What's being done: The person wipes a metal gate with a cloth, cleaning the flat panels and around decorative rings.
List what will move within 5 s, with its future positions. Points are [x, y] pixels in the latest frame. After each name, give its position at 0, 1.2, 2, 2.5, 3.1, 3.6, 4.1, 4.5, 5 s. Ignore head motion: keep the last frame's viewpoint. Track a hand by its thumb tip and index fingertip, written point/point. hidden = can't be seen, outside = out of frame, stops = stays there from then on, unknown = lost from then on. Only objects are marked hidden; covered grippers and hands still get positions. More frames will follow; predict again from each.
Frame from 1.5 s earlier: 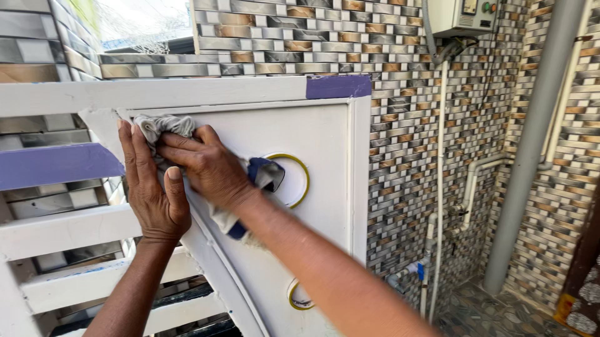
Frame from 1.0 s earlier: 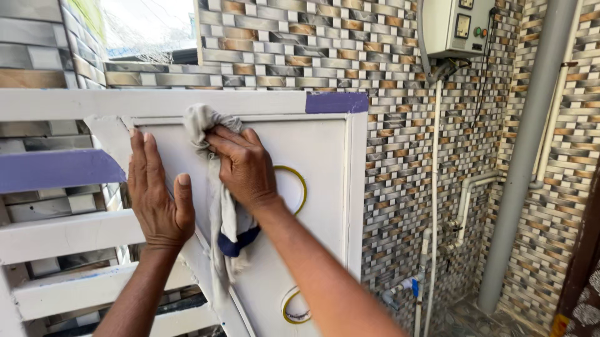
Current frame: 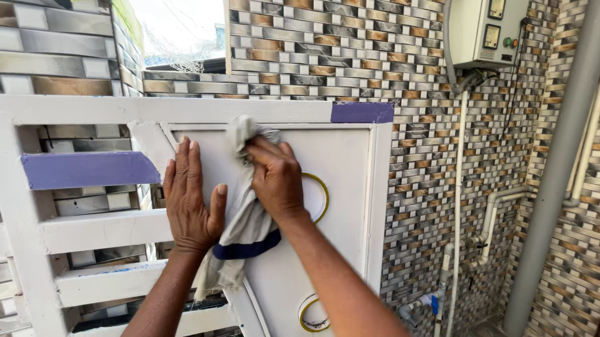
grey cloth with navy trim: [240, 211] [196, 196] [220, 266] [252, 241] [247, 249] [270, 224] [304, 214] [330, 230] [341, 249]
left hand: [222, 184]/[192, 144] [176, 186]/[130, 153] [193, 211]/[172, 171] [247, 195]/[233, 153] [256, 168]/[244, 133] [259, 177]/[247, 137] [284, 181]/[269, 142] [306, 191]/[288, 149] [306, 190]/[292, 149]
right hand: [257, 157]/[244, 146] [173, 134]/[158, 123] [212, 221]/[198, 214] [268, 192]/[255, 182] [258, 172]/[256, 165] [285, 169]/[278, 163] [317, 170]/[308, 162] [330, 174]/[328, 168] [327, 172]/[324, 166]

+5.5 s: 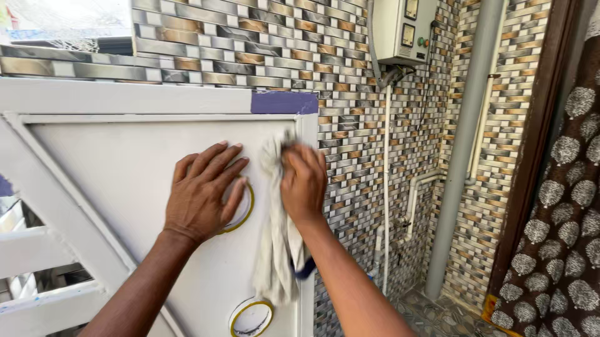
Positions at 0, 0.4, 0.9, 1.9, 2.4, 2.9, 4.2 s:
grey cloth with navy trim: [276, 225] [279, 227] [282, 231] [283, 252] [285, 270] [273, 296] [241, 239]
left hand: [242, 182]/[242, 159] [260, 177]/[271, 146] [262, 183]/[272, 146] [274, 188]/[276, 146] [276, 190]/[273, 147] [277, 191]/[272, 148] [244, 187]/[227, 145]
right hand: [294, 162]/[287, 155] [287, 167]/[283, 162] [294, 161]/[289, 152] [299, 214]/[299, 207] [298, 256]/[297, 248] [292, 280]/[284, 273] [265, 196]/[265, 181]

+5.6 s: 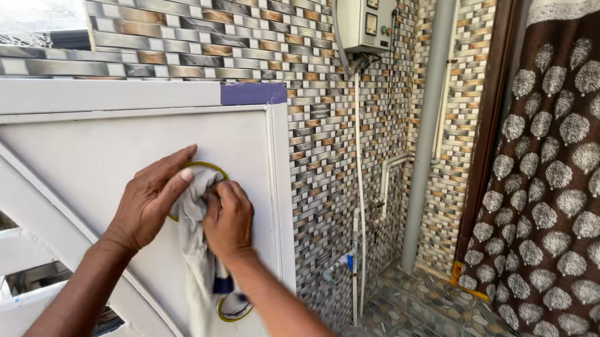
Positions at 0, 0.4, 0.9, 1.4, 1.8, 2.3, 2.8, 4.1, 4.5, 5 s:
grey cloth with navy trim: [196, 239] [212, 254] [209, 253] [222, 218] [207, 228] [153, 255] [154, 240] [145, 248] [127, 231] [140, 238]
left hand: [188, 174]/[192, 149] [190, 173]/[197, 150] [186, 172]/[192, 146] [185, 168]/[189, 141] [128, 203]/[131, 173] [131, 223]/[80, 202] [118, 149]/[123, 171] [143, 231]/[144, 196] [160, 176]/[142, 144] [159, 185]/[143, 158]
right hand: [215, 191]/[213, 190] [223, 199]/[220, 195] [222, 191]/[216, 183] [226, 174]/[219, 164] [223, 183]/[217, 159] [134, 182]/[126, 173] [175, 149]/[168, 118] [197, 167]/[201, 130] [202, 167]/[208, 130] [198, 175]/[209, 138]

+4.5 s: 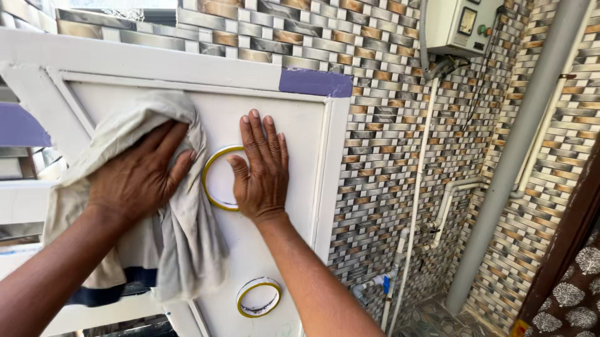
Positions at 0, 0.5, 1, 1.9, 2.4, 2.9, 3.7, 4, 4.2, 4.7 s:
grey cloth with navy trim: [150, 206] [160, 216] [139, 227] [158, 223] [141, 243] [140, 194] [197, 233] [138, 175] [190, 217] [185, 209]
left hand: [190, 157]/[181, 122] [188, 166]/[179, 136] [165, 179]/[159, 154] [157, 169]/[150, 139] [169, 199]/[171, 166] [160, 157]/[156, 127] [197, 200]/[173, 169] [136, 145]/[110, 120] [185, 195]/[175, 166] [177, 178]/[181, 145]
right hand: [228, 155]/[244, 117] [222, 163]/[243, 125] [226, 163]/[245, 128] [228, 165]/[246, 130] [220, 163]/[239, 128] [226, 163]/[245, 130] [218, 167]/[240, 131] [222, 167]/[241, 129] [220, 166]/[240, 131] [218, 163]/[241, 128]

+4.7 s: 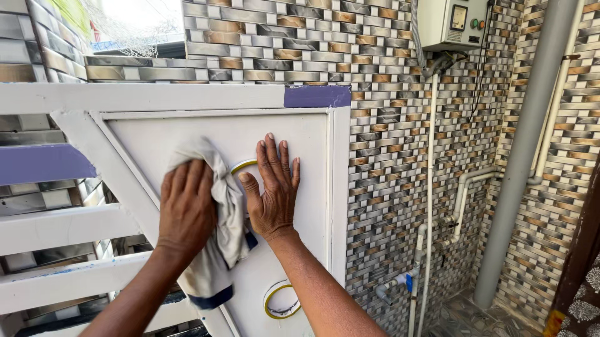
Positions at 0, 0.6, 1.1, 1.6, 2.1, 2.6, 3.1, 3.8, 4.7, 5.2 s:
grey cloth with navy trim: [214, 220] [276, 199] [256, 183] [268, 191] [271, 222] [274, 220] [274, 213] [284, 256] [278, 251] [244, 262]
left hand: [205, 190]/[206, 160] [186, 144]/[208, 141] [240, 180]/[230, 138] [258, 165]/[251, 123] [272, 180]/[274, 138] [270, 181]/[273, 143] [266, 177]/[264, 139] [260, 175]/[262, 148] [262, 187]/[270, 159] [244, 188]/[249, 154]
right hand: [242, 174]/[260, 139] [288, 150]/[296, 132] [251, 165]/[241, 139] [280, 165]/[272, 143] [287, 200]/[290, 174] [286, 223]/[283, 200] [284, 211]/[281, 192] [299, 239]/[294, 222] [292, 252]/[285, 233] [248, 260]/[237, 247]

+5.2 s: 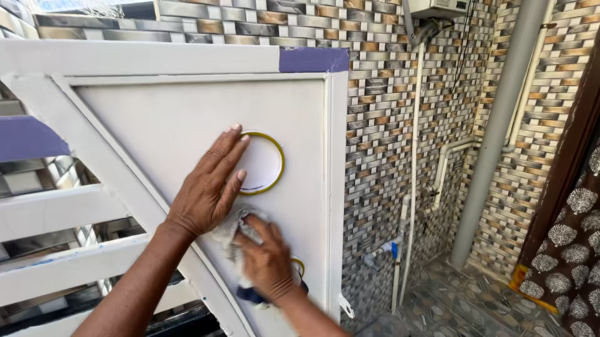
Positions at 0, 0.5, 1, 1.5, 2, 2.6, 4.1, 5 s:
grey cloth with navy trim: [242, 248] [283, 228] [259, 189] [234, 221] [241, 216] [211, 211] [203, 269] [215, 255]
left hand: [242, 170]/[243, 133] [221, 165]/[216, 125] [225, 178]/[217, 134] [238, 182]/[227, 135] [199, 160]/[213, 137] [192, 167]/[198, 130] [199, 179]/[199, 140] [209, 250]/[207, 211]
right hand: [246, 245]/[233, 233] [297, 200]/[291, 175] [259, 168]/[237, 151] [244, 180]/[251, 165] [251, 215]/[233, 196] [234, 177]/[227, 155] [199, 268]/[183, 252] [213, 269]/[199, 258]

